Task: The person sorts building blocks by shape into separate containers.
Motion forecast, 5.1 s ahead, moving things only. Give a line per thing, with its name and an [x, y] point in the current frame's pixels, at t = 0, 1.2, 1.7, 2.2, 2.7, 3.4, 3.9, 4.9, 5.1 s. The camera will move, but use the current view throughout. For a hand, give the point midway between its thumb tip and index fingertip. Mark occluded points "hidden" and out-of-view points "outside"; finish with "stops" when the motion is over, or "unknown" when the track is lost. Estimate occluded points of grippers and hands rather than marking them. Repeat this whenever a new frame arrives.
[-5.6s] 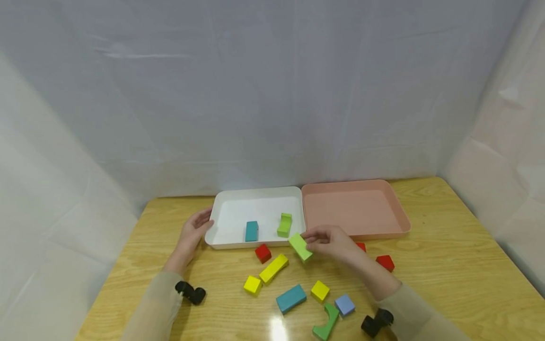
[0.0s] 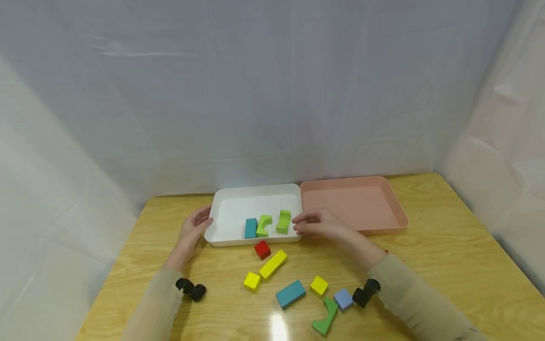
right hand: [287, 223] [300, 251] [309, 270] [314, 287] [317, 299] [316, 308] [316, 313] stops

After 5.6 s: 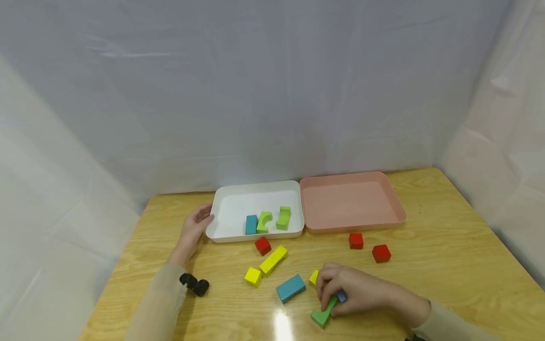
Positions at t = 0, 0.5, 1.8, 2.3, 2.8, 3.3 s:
dark green arch block: [325, 312] [325, 310] [317, 277] [311, 252] [303, 232] [300, 222]
right hand: [318, 308] [318, 306] [312, 273] [306, 250] [298, 230] [295, 219]

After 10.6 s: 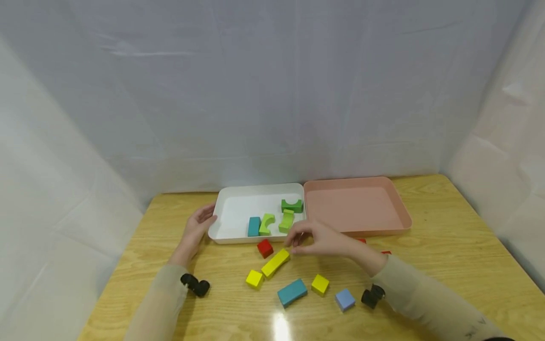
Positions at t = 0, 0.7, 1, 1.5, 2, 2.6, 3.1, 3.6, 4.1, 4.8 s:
right hand: [281, 247] [286, 264] [286, 272] [286, 278] [286, 282] stops

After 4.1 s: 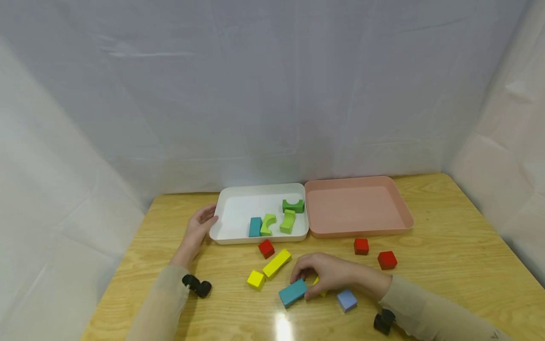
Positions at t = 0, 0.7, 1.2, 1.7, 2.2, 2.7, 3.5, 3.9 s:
long teal rectangular block: [294, 293] [293, 292] [292, 289] [291, 283] [289, 277] [288, 264] [287, 241] [287, 229]
right hand: [290, 286] [290, 285] [289, 282] [287, 276] [285, 271] [284, 258] [283, 235] [284, 226]

